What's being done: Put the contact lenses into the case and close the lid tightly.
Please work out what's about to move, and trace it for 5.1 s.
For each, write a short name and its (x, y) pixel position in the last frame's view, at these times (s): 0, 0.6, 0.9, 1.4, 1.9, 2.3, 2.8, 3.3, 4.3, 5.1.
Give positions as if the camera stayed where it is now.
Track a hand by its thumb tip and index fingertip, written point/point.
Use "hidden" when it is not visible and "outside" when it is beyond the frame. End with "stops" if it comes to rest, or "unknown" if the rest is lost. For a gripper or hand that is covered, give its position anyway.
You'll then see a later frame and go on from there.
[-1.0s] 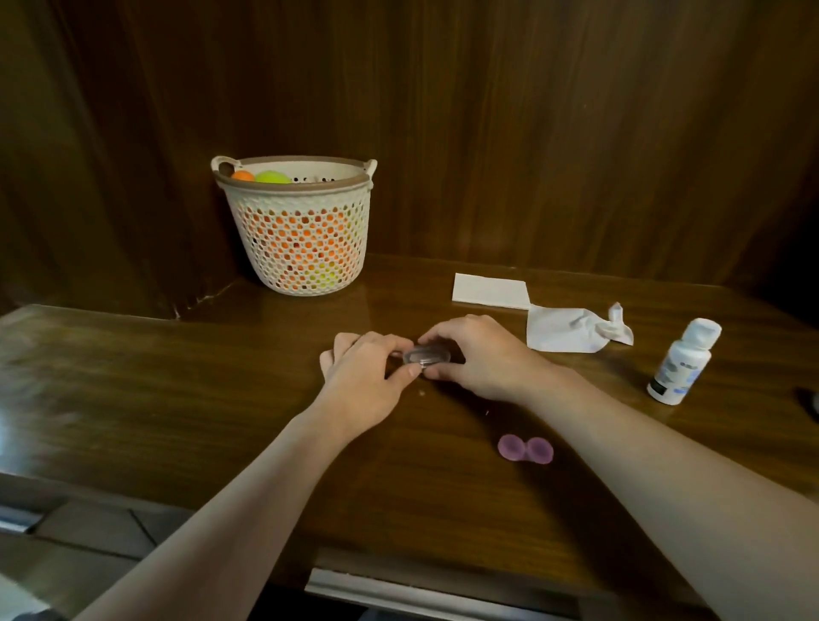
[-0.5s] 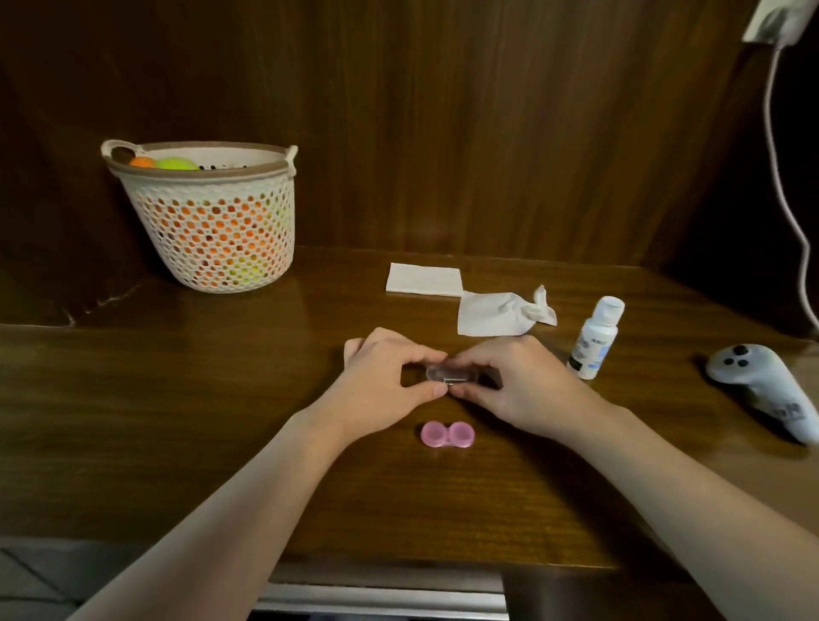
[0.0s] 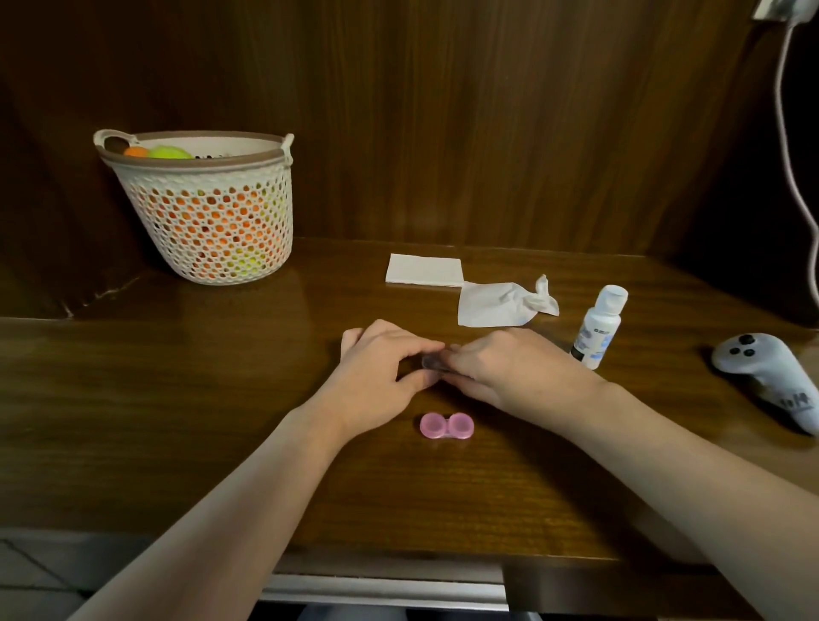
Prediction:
left hand: (430, 366)/(443, 339) (428, 366)/(439, 333) (433, 367)/(434, 321) (432, 369)/(429, 328) (432, 369)/(427, 324) (436, 369)/(431, 328) (434, 370)/(426, 332) (434, 368)/(426, 333) stops
right hand: (437, 369)/(430, 357) (441, 371)/(423, 358) (451, 341)/(435, 334) (449, 326)/(439, 326) (447, 366)/(442, 360) (438, 362)/(434, 355) (442, 361)/(438, 355) (444, 372)/(440, 359) (445, 364)/(437, 355) (432, 365)/(431, 361)

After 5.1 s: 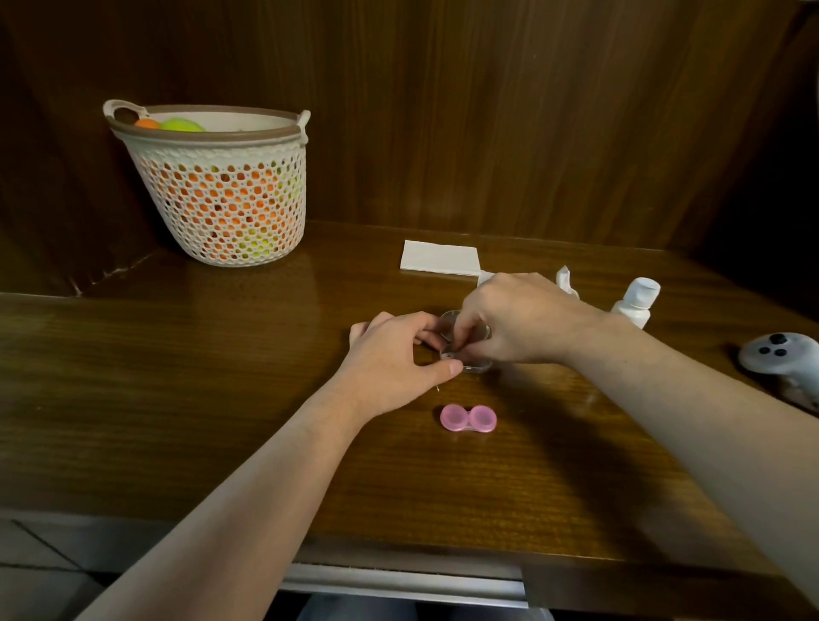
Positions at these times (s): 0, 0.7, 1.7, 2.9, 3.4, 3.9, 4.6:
pink double-well contact lens holder: (468, 417) (468, 417) (463, 348) (465, 359) stops
left hand: (456, 354)/(449, 326) (453, 355)/(447, 316) (454, 356)/(446, 316) (457, 354)/(443, 300) (465, 365)/(452, 337) (457, 351)/(463, 332) (437, 327)/(441, 312)
right hand: (451, 355)/(450, 350) (477, 389)/(472, 367) (471, 354)/(462, 340) (483, 327)/(480, 304) (484, 349)/(471, 339) (478, 360)/(471, 352) (504, 334)/(505, 310)

